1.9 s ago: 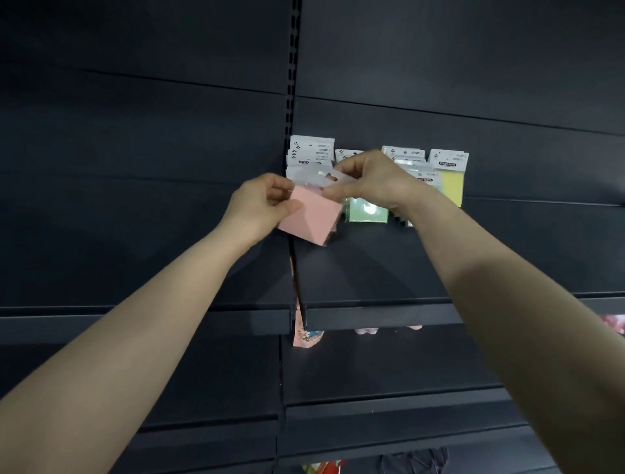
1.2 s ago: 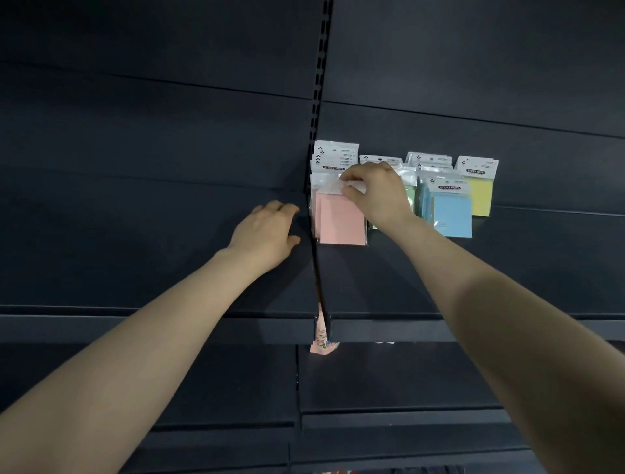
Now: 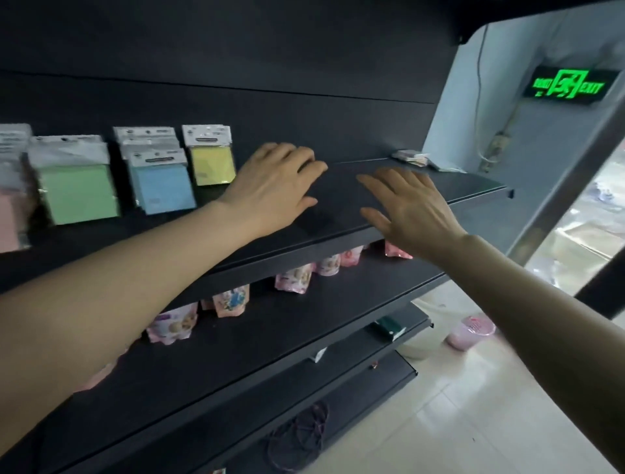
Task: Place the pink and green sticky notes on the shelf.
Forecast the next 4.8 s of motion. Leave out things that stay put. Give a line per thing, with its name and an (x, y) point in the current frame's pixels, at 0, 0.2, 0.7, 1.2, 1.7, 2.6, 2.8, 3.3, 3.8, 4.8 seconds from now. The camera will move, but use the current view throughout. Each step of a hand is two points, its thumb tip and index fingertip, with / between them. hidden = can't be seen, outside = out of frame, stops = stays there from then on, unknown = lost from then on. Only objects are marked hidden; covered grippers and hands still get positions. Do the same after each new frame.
pink sticky note pack: (408, 153) (408, 153) (408, 153) (408, 153) (408, 158) (399, 161) (402, 159) (393, 171) (378, 190) (88, 159)
green sticky note pack: (444, 166) (444, 166) (444, 166) (444, 166) (448, 166) (446, 157) (454, 154) (446, 162) (434, 168) (226, 171)
left hand: (315, 198)/(319, 161) (387, 198)/(390, 164) (444, 179)/(447, 158) (432, 166)/(429, 154) (421, 160)/(415, 157) (411, 157)/(407, 153) (416, 153)/(413, 147) (408, 163)/(403, 156) (396, 187)/(395, 183) (64, 156)/(48, 116)
right hand: (366, 208)/(367, 176) (430, 208)/(431, 178) (475, 190)/(482, 171) (469, 172)/(470, 159) (453, 171)/(449, 156) (452, 155)/(451, 147) (458, 150)/(463, 150) (455, 160)/(458, 159) (444, 169)/(444, 164) (239, 168)/(239, 162)

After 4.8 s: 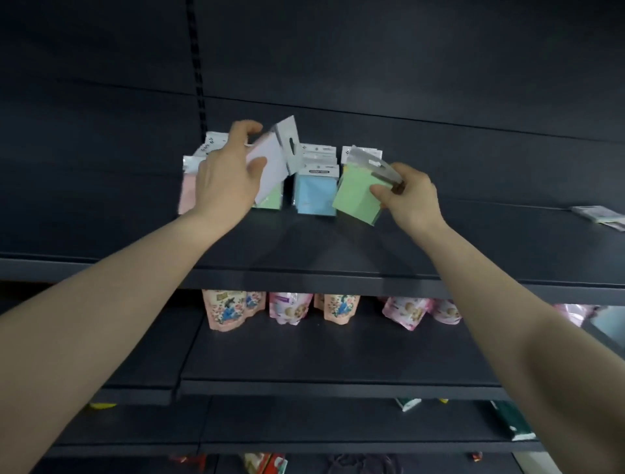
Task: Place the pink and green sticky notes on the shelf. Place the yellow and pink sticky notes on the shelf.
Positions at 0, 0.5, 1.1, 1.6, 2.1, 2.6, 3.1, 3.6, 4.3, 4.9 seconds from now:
pink sticky note pack: (270, 162) (196, 157) (200, 159) (197, 164) (203, 190) (204, 190) (207, 197) stops
green sticky note pack: (364, 188) (265, 190) (261, 183) (264, 187) stops
left hand: (259, 158)/(258, 131) (176, 164)/(180, 123) (185, 161)/(184, 144) (185, 169)/(188, 163) (172, 204)/(176, 170) (175, 209)/(182, 171) (169, 194)/(176, 164) (214, 177)/(222, 150) (512, 219)/(513, 194) outside
right hand: (377, 187)/(378, 182) (272, 185)/(274, 175) (273, 179)/(273, 153) (221, 161)/(225, 158) (204, 157)/(209, 156) (203, 178)/(209, 159) (200, 199)/(206, 162) (274, 195)/(279, 169) (578, 253)/(595, 224) outside

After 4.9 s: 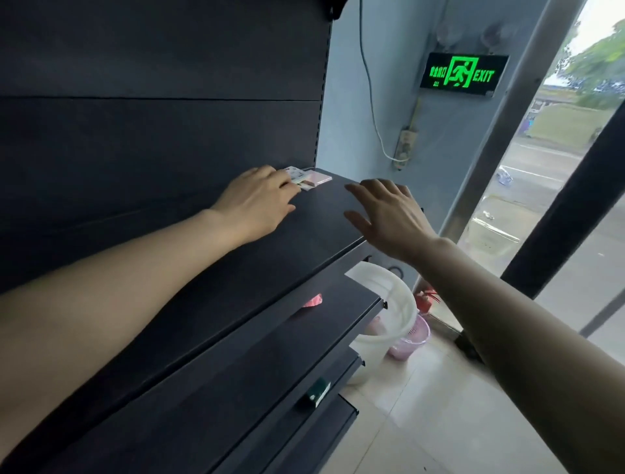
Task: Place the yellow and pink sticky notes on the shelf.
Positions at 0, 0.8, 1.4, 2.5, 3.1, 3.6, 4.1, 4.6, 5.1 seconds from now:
pink sticky note pack: (313, 180) (313, 180) (308, 181) (294, 203) (276, 303) outside hidden hidden hidden
yellow sticky note pack: (295, 175) (293, 174) (273, 180) (244, 219) (141, 347) outside hidden hidden hidden
left hand: (292, 204)/(293, 184) (301, 178)/(288, 174) (286, 181)/(274, 163) (233, 228)/(218, 224) (125, 371)/(111, 348) unknown
right hand: (346, 212)/(350, 186) (334, 180)/(323, 165) (315, 185)/(304, 168) (300, 195)/(303, 185) (288, 292)/(293, 283) outside unknown

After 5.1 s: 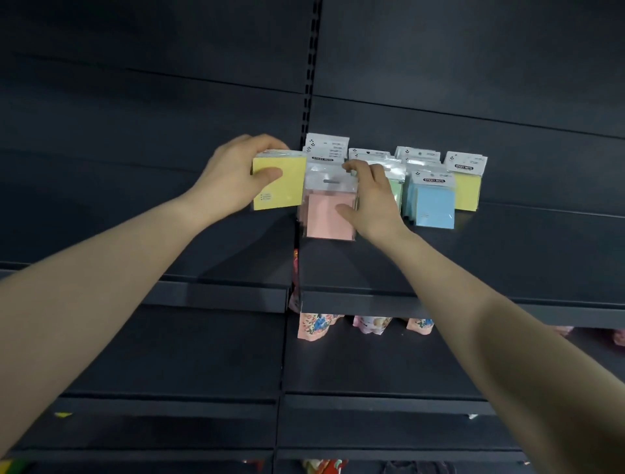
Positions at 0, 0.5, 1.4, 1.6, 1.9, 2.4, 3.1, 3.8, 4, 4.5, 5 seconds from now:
yellow sticky note pack: (278, 180) (302, 185) (504, 197) (482, 199) (467, 193) (474, 194) (473, 191) (473, 191) (472, 192) (473, 191) (473, 186)
left hand: (276, 170)/(287, 150) (306, 178)/(313, 152) (453, 211)/(462, 175) (450, 215)/(457, 173) (451, 213)/(450, 175) (474, 202)/(461, 195) (471, 206)/(462, 187) (474, 205)/(457, 185) (474, 209)/(457, 184) (465, 200)/(468, 154) (454, 190)/(472, 155)
right hand: (343, 207)/(346, 168) (372, 169)/(362, 178) (512, 193)/(518, 186) (489, 194)/(492, 184) (474, 190)/(478, 180) (483, 172)/(490, 169) (483, 165)/(488, 158) (484, 177)/(494, 168) (479, 196)/(479, 191) (473, 203)/(485, 181) (472, 196)/(489, 171)

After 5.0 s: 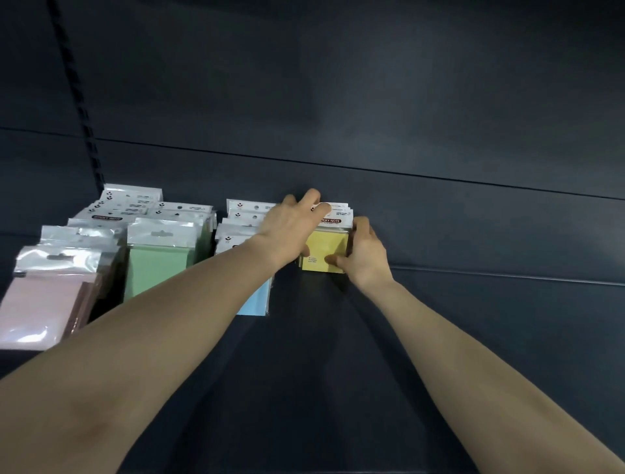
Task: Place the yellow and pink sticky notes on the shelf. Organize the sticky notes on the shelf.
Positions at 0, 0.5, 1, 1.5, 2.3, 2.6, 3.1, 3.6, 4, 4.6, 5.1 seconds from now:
yellow sticky note pack: (325, 246) (323, 245) (315, 249) (344, 287) (346, 285) (345, 260) (326, 244) (320, 246) (320, 245) (318, 249) (301, 258)
blue sticky note pack: (253, 293) (253, 293) (253, 293) (253, 293) (253, 293) (253, 293) (253, 293) (253, 293) (253, 293) (253, 293) (253, 273)
left hand: (301, 252)/(321, 208) (301, 242)/(309, 201) (250, 258)/(248, 198) (253, 300)/(250, 229) (311, 257)/(314, 242) (300, 242)/(307, 232) (296, 239)/(297, 232) (293, 239)/(292, 233) (296, 249)/(283, 260) (287, 255)/(279, 211) (251, 296)/(247, 225)
right hand: (328, 259)/(348, 226) (329, 259)/(345, 213) (317, 237)/(330, 201) (314, 253)/(316, 219) (343, 297)/(341, 275) (344, 258)/(355, 254) (338, 229)/(350, 217) (335, 231)/(349, 204) (339, 244)/(344, 210) (329, 266)/(327, 225) (272, 264)/(279, 218)

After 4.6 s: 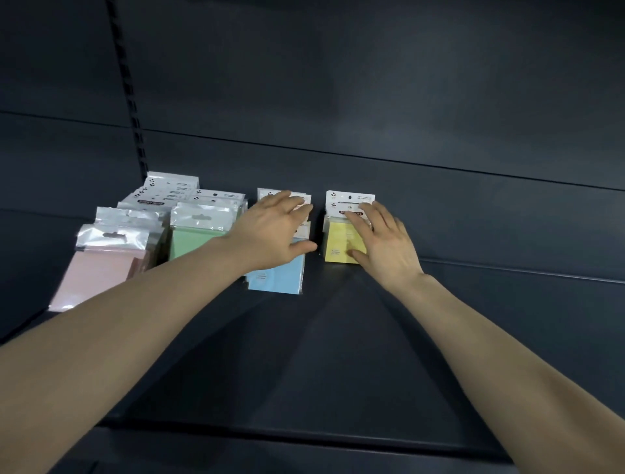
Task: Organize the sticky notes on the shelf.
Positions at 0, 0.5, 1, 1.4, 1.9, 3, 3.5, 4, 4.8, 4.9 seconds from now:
yellow sticky note pack: (345, 237) (306, 241) stops
blue sticky note pack: (279, 268) (284, 257) (282, 245) (287, 241) (284, 239) (289, 232) (280, 242) (283, 238) (281, 243) (281, 246)
left hand: (315, 241)/(308, 200) (280, 280)/(278, 212) (269, 258)/(281, 201) (276, 258)/(284, 193) (279, 259)/(292, 198) (285, 233)/(291, 197) (275, 240)/(291, 191) (265, 226)/(287, 200) (283, 234)/(283, 203) (281, 244)/(285, 203)
right hand: (354, 255)/(353, 215) (301, 250)/(308, 206) (343, 219)/(347, 195) (346, 218)/(350, 202) (346, 210)/(347, 195) (345, 234)/(343, 208) (346, 232)/(345, 207) (333, 226)/(323, 209) (291, 232)/(294, 205) (289, 238)/(292, 206)

